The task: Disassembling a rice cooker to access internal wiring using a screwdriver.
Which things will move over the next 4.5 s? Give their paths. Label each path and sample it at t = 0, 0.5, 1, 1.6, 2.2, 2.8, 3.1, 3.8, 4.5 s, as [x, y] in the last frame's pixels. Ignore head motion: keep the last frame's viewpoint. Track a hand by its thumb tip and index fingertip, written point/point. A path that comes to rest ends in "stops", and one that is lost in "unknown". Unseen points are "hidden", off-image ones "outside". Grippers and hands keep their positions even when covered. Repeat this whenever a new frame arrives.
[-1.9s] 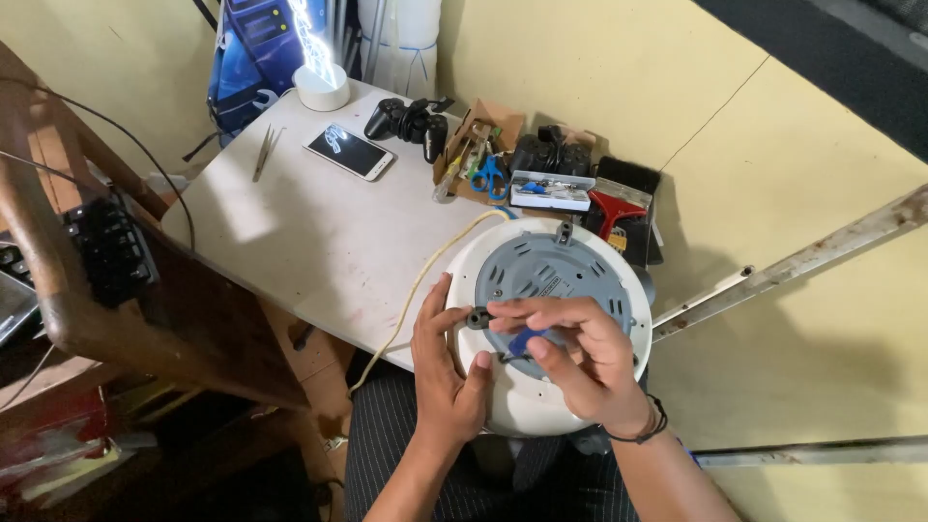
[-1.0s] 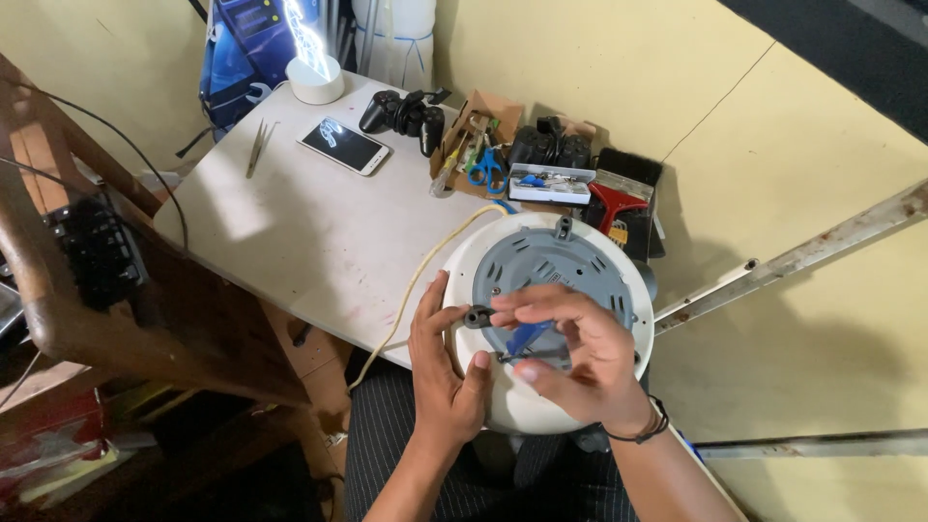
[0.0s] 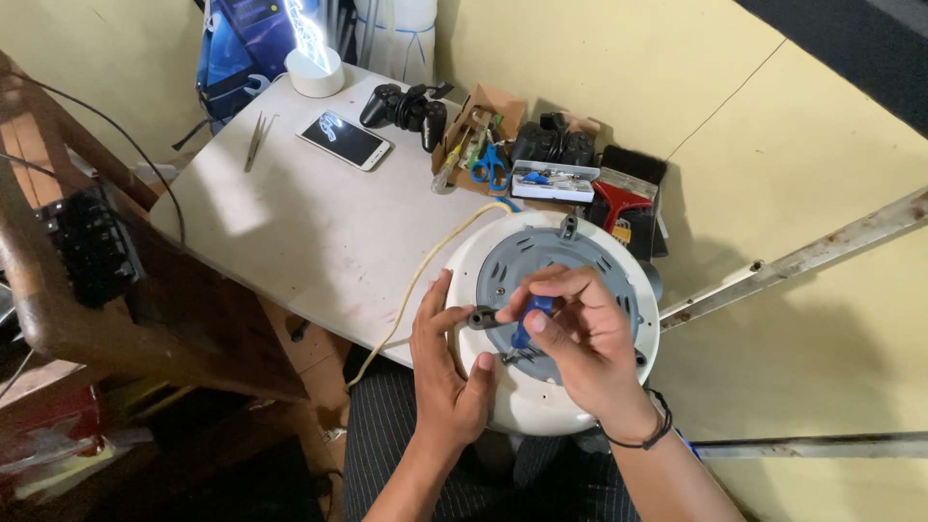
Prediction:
blue-handled screwdriver: [529, 322] [530, 314] [540, 329] [540, 333] [519, 315] [520, 307] [524, 310] [523, 321] [586, 286]
left hand: [486, 351]/[472, 310] [486, 355]/[473, 309] [487, 353]/[473, 309] [488, 354]/[471, 309] [485, 352]/[471, 311] [487, 352]/[473, 311] [485, 354]/[472, 310] [490, 348]/[473, 309] [500, 359]/[507, 352]
right hand: [532, 320]/[534, 299] [531, 313]/[534, 265] [549, 331]/[540, 314] [518, 343]/[524, 313] [538, 302]/[491, 282] [504, 319]/[513, 300] [511, 328]/[516, 291] [554, 309]/[488, 296] [611, 280]/[584, 258]

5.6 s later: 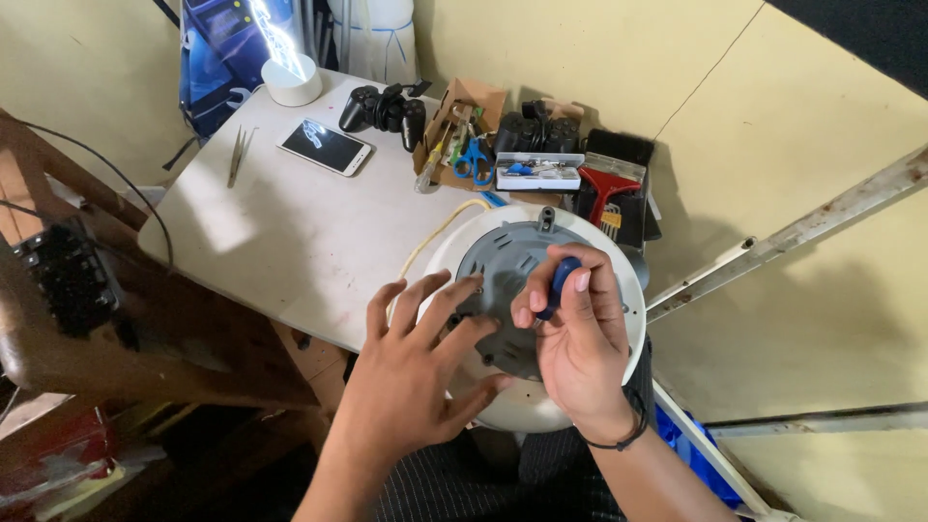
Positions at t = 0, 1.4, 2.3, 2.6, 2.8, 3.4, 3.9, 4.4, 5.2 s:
blue-handled screwdriver: [558, 286] [557, 286] [554, 287] [561, 285] [564, 281] [672, 333] [642, 352] [643, 364] [661, 310]
left hand: [507, 378]/[492, 323] [492, 359]/[489, 351] [359, 251]/[368, 250] [380, 250]/[381, 242] [366, 241]/[369, 224] [465, 342]/[458, 320] [458, 358]/[453, 339] [459, 354]/[455, 328] [475, 381]/[484, 360]
right hand: [581, 279]/[552, 259] [579, 279]/[547, 261] [575, 283]/[552, 265] [583, 281]/[557, 261] [585, 279]/[559, 257] [617, 352]/[622, 307] [604, 351]/[604, 326] [606, 360]/[609, 336] [611, 308]/[618, 286]

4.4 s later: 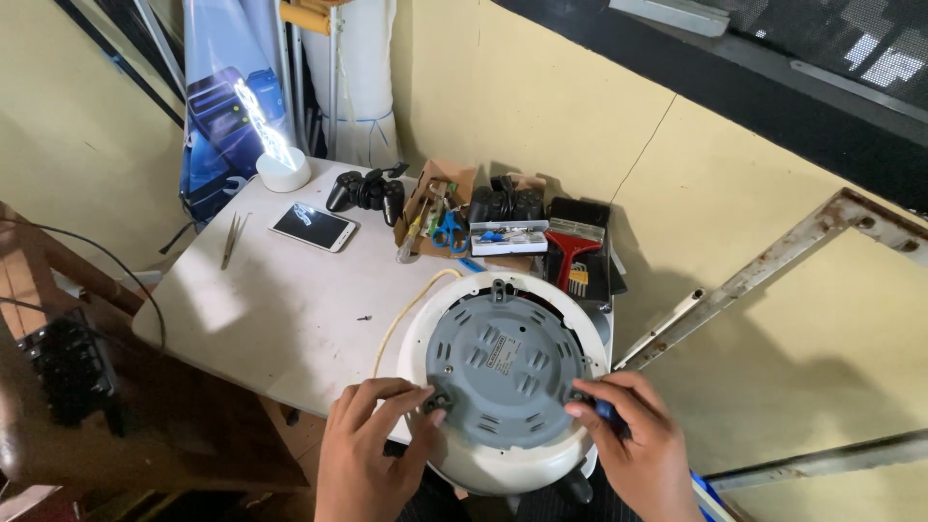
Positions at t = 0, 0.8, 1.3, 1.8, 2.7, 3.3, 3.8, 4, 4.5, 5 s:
blue-handled screwdriver: [608, 412] [619, 360] [622, 369] [625, 367] [554, 406] [502, 434] stops
round gray rice cooker base plate: [505, 367] [506, 360] [504, 359] [504, 359] [518, 358] [495, 344] stops
small black screw: [364, 318] [364, 318] [364, 318] [364, 318] [364, 318] [371, 336] hidden hidden hidden hidden
left hand: [436, 415]/[432, 390] [452, 440]/[459, 418] [421, 447]/[456, 416] [457, 440]/[454, 424] [344, 324]/[346, 303] [366, 347]/[368, 316] [448, 406]/[466, 397] [452, 412]/[469, 406] [448, 407]/[460, 405] [459, 415]/[459, 411]
right hand: [575, 411]/[576, 387] [574, 361]/[580, 340] [577, 366]/[583, 341] [579, 360]/[587, 338] [502, 437]/[483, 415] [466, 421]/[467, 398] [475, 418]/[470, 396] [486, 423]/[467, 395] [478, 420]/[472, 401] [475, 414]/[468, 399]

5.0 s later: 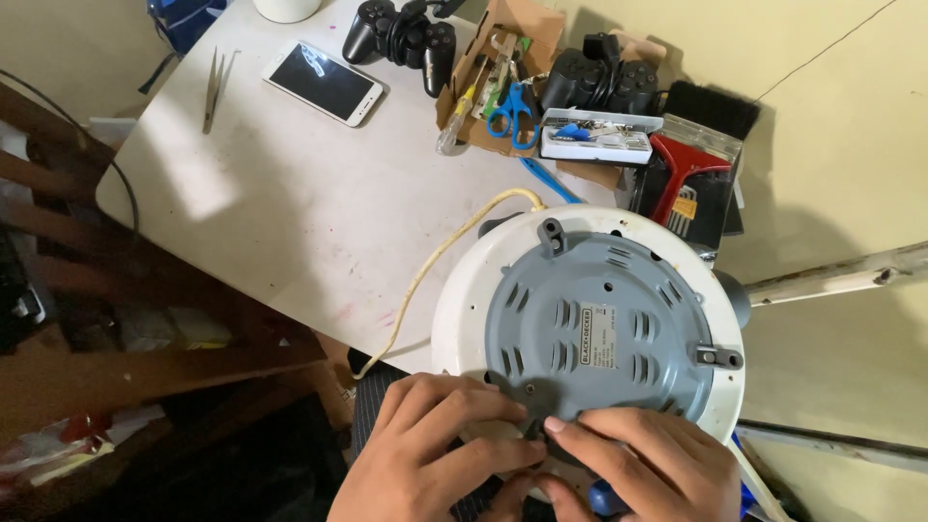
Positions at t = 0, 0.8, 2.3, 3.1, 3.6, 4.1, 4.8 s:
blue-handled screwdriver: [606, 497] [674, 484] [583, 488] [562, 496] outside outside outside
round gray rice cooker base plate: [599, 342] [601, 351] [608, 360] stops
left hand: [538, 463]/[538, 454] [550, 479]/[520, 444] [542, 475]/[517, 473] [541, 473]/[518, 475] [533, 483]/[504, 483] [529, 487]/[504, 487] [549, 505]/[518, 474]
right hand: [557, 450]/[546, 421] [663, 510]/[642, 448] [576, 511]/[573, 450] [530, 515]/[565, 477] outside/[520, 501] outside/[505, 518] outside

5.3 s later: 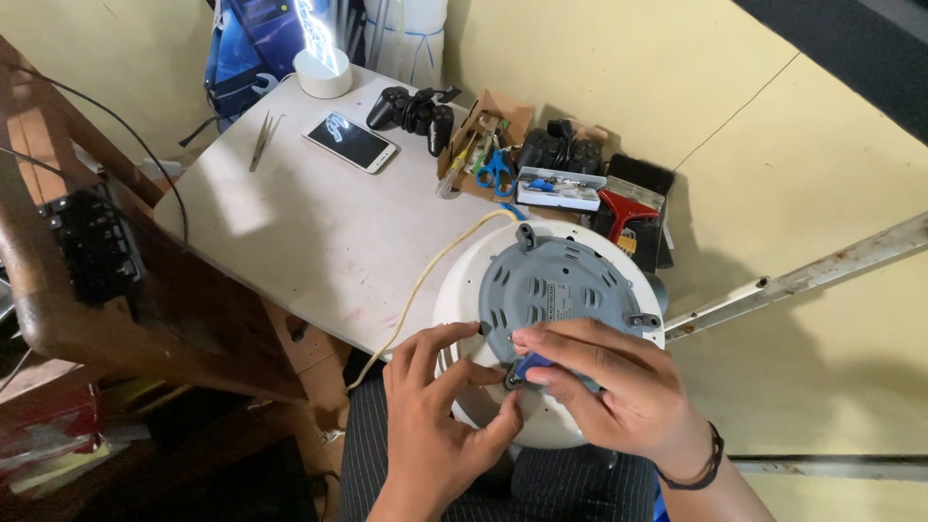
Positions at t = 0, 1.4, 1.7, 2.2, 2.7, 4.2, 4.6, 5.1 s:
blue-handled screwdriver: [531, 368] [521, 374] [522, 368] [531, 359] [540, 351] [525, 374] hidden hidden
right hand: [539, 374]/[525, 336] [555, 381]/[515, 347] [523, 379]/[519, 349] [506, 370]/[552, 350] [531, 347]/[534, 322] [537, 384]/[580, 372] [559, 342]/[561, 364] [563, 355]/[558, 362]

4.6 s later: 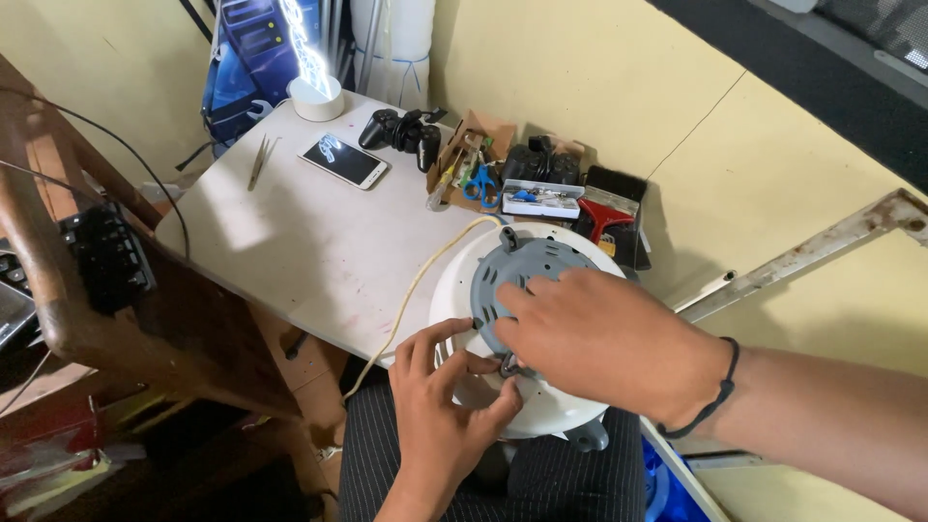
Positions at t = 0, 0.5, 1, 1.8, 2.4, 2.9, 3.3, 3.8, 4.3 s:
blue-handled screwdriver: hidden hidden hidden hidden hidden [590, 317] [637, 371] [657, 332] [689, 303]
round gray rice cooker base plate: [544, 304] [544, 304] [544, 304] [544, 304] [544, 304] [545, 300] [553, 283] [546, 267] [570, 252]
left hand: [513, 382]/[494, 377] [512, 381]/[493, 376] [511, 381]/[494, 376] [512, 383]/[494, 375] [512, 382]/[493, 375] [517, 361]/[496, 360] [533, 360]/[506, 324] [528, 362]/[506, 351] [532, 367]/[520, 365]
right hand: [541, 327]/[544, 347] [545, 340]/[541, 346] [550, 341]/[531, 346] [533, 339]/[545, 367] [511, 352]/[563, 346] [548, 372]/[582, 325] [573, 337]/[621, 358] [589, 295]/[633, 337] [612, 263]/[661, 308]

